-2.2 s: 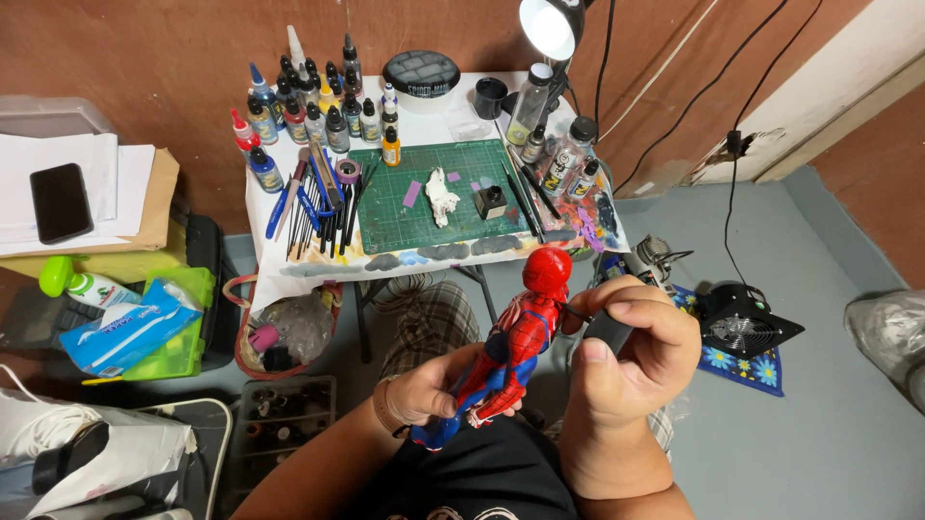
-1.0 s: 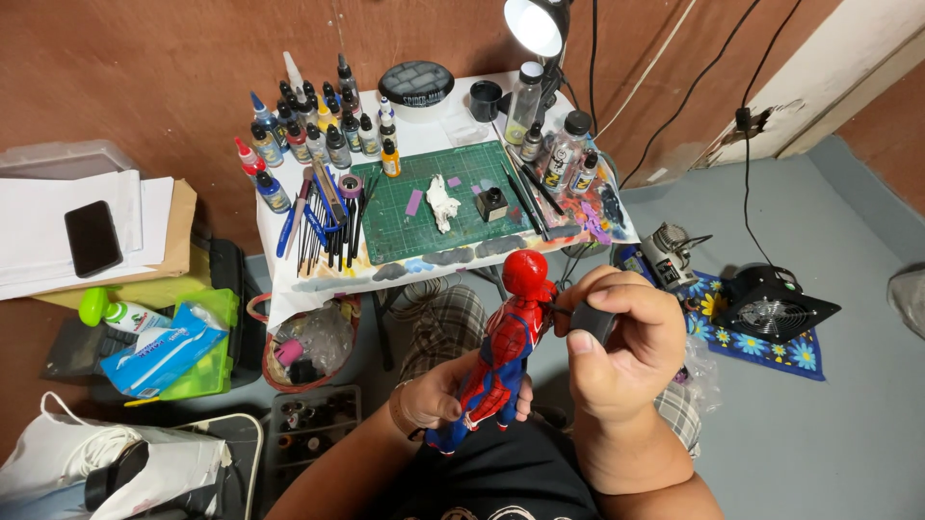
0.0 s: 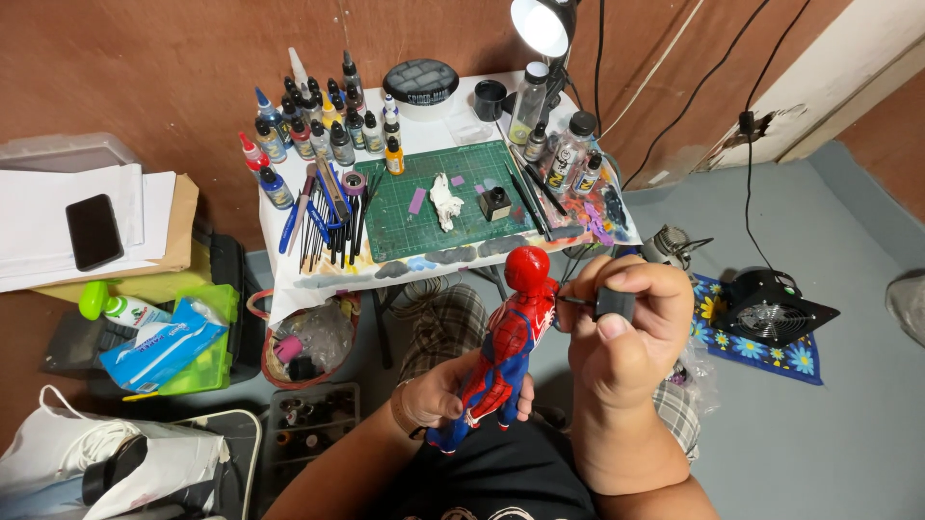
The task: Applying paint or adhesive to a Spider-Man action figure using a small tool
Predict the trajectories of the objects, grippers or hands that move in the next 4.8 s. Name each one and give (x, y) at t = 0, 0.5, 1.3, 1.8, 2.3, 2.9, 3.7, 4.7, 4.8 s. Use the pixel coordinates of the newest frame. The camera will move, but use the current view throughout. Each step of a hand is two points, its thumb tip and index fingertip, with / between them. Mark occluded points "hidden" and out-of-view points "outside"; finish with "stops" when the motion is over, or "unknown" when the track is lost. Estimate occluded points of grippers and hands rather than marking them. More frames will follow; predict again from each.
dark bottle cap with applicator brush: (613, 305) (612, 317) (600, 332) (596, 328) (591, 327) (588, 328) (593, 335) (594, 323) (593, 322)
left hand: (458, 408)/(524, 373) (461, 406)/(507, 351) (467, 409)/(496, 333) (465, 397)/(491, 322) (470, 403)/(491, 324) (471, 401)/(492, 323) (468, 403)/(492, 325) (463, 405)/(518, 366) (463, 404)/(519, 363)
right hand: (609, 316)/(619, 288) (603, 330)/(622, 301) (580, 340)/(614, 319) (572, 335)/(606, 314) (568, 335)/(602, 314) (568, 337)/(600, 314) (571, 341)/(603, 320) (582, 332)/(600, 306) (580, 330)/(600, 305)

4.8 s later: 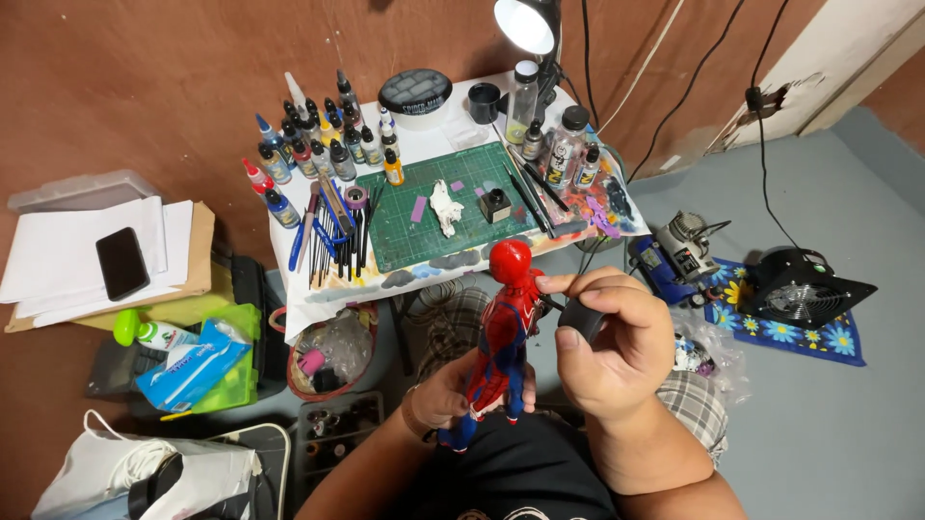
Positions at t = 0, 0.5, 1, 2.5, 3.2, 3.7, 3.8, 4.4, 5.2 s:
red and blue Spider-Man action figure: (500, 344) (500, 345) (500, 346) (498, 329) (526, 330) (538, 335) (542, 336) (502, 316) (436, 266)
dark bottle cap with applicator brush: (580, 319) (572, 315) (575, 316) (629, 268) (595, 244) (606, 261) (612, 264) (611, 267) (545, 199)
left hand: (465, 409)/(521, 364) (465, 409)/(526, 365) (464, 406)/(526, 356) (467, 398)/(518, 350) (491, 398)/(536, 362) (506, 396)/(547, 362) (511, 399)/(547, 364) (494, 373)/(502, 372) (435, 322)/(440, 316)
right hand: (568, 328)/(585, 301) (562, 326)/(580, 297) (564, 326)/(583, 300) (622, 276)/(636, 257) (610, 245)/(602, 235) (620, 263)/(615, 257) (627, 266)/(621, 260) (627, 271)/(622, 263) (545, 203)/(549, 192)

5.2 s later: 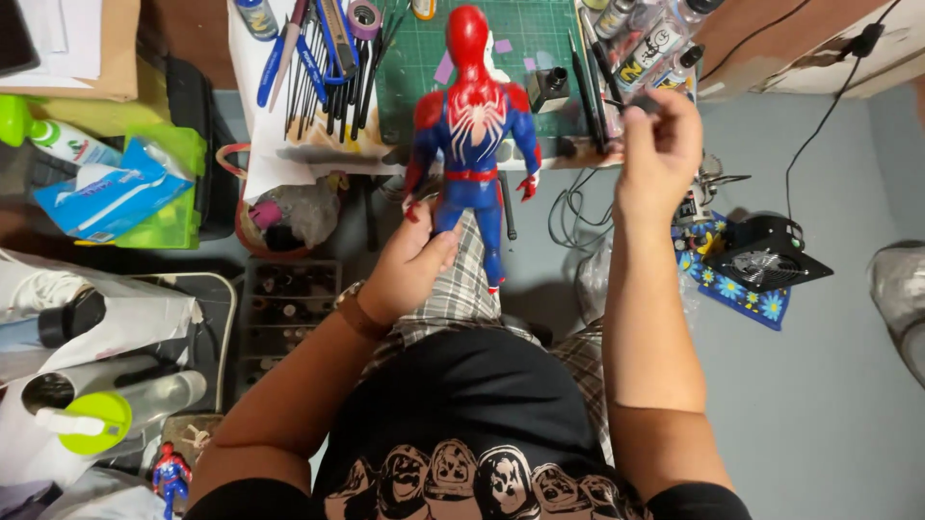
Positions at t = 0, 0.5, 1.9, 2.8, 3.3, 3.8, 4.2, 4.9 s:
red and blue Spider-Man action figure: (471, 159) (462, 172) (570, 257) (578, 260) (571, 252) (520, 228) (512, 230) (530, 237)
dark bottle cap with applicator brush: (640, 105) (558, 72) (698, 332) (684, 325) (754, 330) (629, 95) (595, 86) (694, 210)
left hand: (454, 232)/(461, 226) (439, 231)/(449, 202) (521, 278)/(527, 254) (520, 280)/(523, 261) (513, 277)/(517, 252) (483, 269)/(488, 243) (481, 267)/(484, 242) (487, 273)/(488, 247)
right hand: (638, 112)/(650, 97) (555, 75)/(558, 59) (665, 343)/(719, 310) (651, 325)/(705, 309) (720, 341)/(769, 313) (623, 106)/(640, 85) (593, 91)/(610, 68) (678, 212)/(710, 180)

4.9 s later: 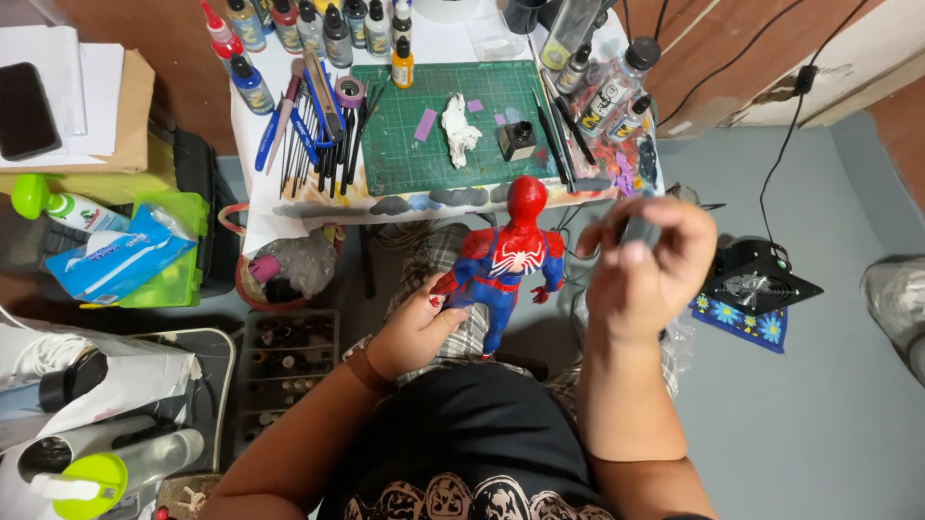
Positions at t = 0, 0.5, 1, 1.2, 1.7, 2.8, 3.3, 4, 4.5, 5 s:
red and blue Spider-Man action figure: (507, 270) (532, 282) (535, 287) stops
dark bottle cap with applicator brush: (637, 234) (622, 306) (612, 317) (610, 319) (606, 320) (621, 329) (617, 335) (612, 330) stops
left hand: (470, 305)/(470, 282) (481, 314)/(481, 285) (486, 318)/(488, 294) (486, 318)/(486, 295) (487, 320)/(486, 295) (489, 318)/(488, 295) (482, 315)/(483, 295) stops
right hand: (623, 237)/(649, 207) (593, 315)/(635, 291) (585, 325)/(626, 304) (584, 325)/(622, 305) (580, 326)/(621, 308) (592, 337)/(630, 315) (587, 341)/(627, 320) (584, 334)/(624, 316) stops

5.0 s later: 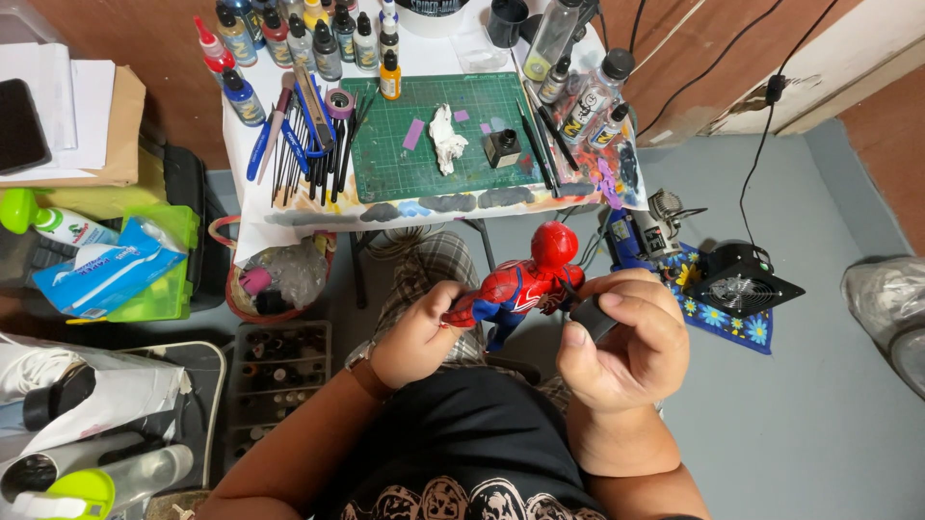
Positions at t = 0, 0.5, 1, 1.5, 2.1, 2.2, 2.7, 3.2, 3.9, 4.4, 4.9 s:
dark bottle cap with applicator brush: (590, 318) (589, 320) (589, 321) (588, 324) (607, 322) (606, 321) (602, 317) (598, 316) (599, 321) (609, 330) (602, 329)
right hand: (565, 321)/(603, 305) (563, 324)/(600, 306) (562, 326)/(599, 308) (560, 328)/(599, 309) (582, 329)/(619, 311) (580, 327)/(617, 309) (574, 324)/(612, 304) (574, 321)/(610, 303) (573, 328)/(608, 308) (580, 340)/(617, 315) (576, 336)/(612, 315)

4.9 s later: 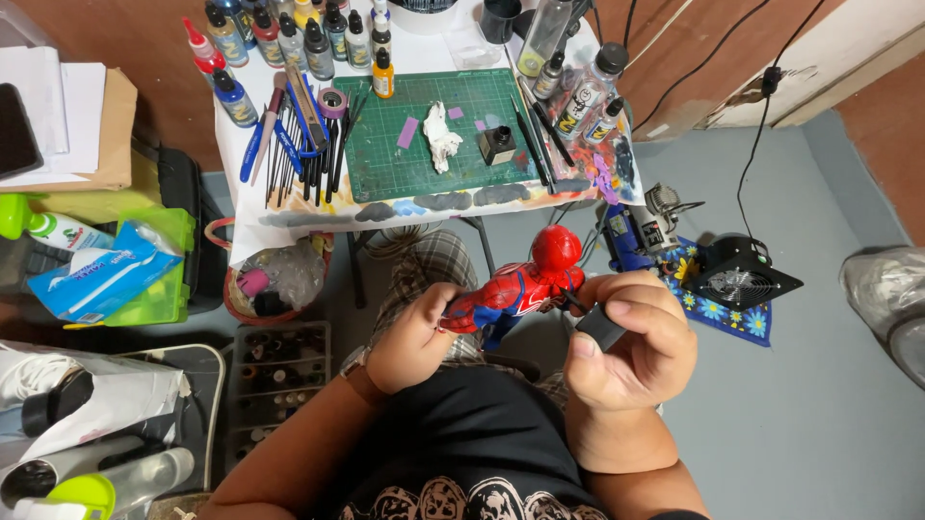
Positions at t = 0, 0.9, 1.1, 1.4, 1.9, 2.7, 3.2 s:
dark bottle cap with applicator brush: (598, 326) (591, 321) (588, 320) (590, 320) (593, 319) (597, 318) (620, 295)
right hand: (572, 334)/(608, 312) (563, 327)/(602, 304) (562, 327)/(601, 304) (562, 325)/(601, 302) (566, 326)/(602, 304) (569, 324)/(607, 303) (604, 305)/(632, 283)

